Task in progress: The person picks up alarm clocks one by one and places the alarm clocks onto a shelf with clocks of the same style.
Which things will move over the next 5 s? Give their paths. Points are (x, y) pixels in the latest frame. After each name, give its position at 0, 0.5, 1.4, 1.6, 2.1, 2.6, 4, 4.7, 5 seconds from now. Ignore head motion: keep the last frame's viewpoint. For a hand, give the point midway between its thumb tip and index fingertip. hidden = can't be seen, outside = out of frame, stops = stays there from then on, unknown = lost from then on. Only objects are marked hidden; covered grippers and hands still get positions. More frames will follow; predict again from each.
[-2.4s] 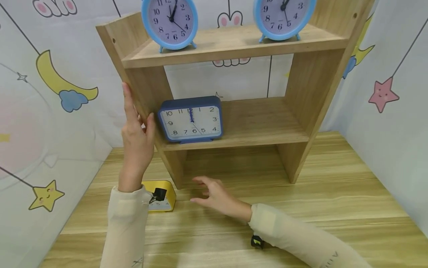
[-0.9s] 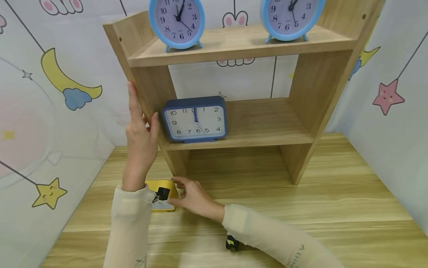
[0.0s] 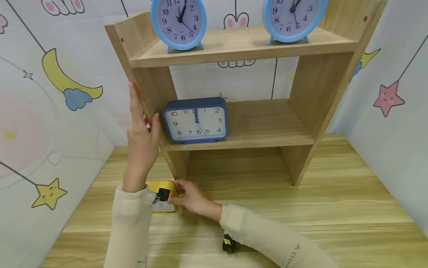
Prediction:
yellow rectangular alarm clock: (157, 197) (159, 199) (168, 207) (171, 207) (181, 205) (195, 200) (233, 189) (252, 185) (259, 180)
right hand: (166, 192) (167, 192) (181, 198) (185, 198) (196, 197) (211, 193) (252, 182) (273, 178) (279, 174)

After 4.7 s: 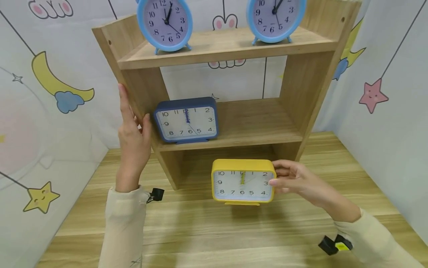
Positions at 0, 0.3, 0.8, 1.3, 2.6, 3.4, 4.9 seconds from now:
yellow rectangular alarm clock: (243, 182) (249, 177) (258, 168) (263, 145) (254, 119) (251, 115) (252, 114)
right hand: (263, 175) (269, 171) (278, 162) (285, 140) (275, 111) (272, 102) (272, 100)

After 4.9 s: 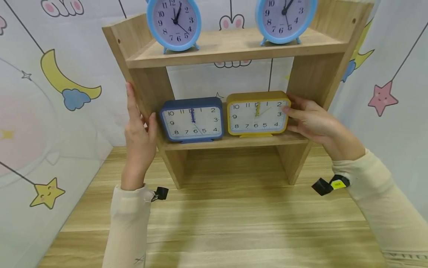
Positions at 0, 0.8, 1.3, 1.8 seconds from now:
left hand: (140, 101) (140, 101) (143, 101) (142, 111)
right hand: (278, 101) (287, 112) (288, 125) (293, 136)

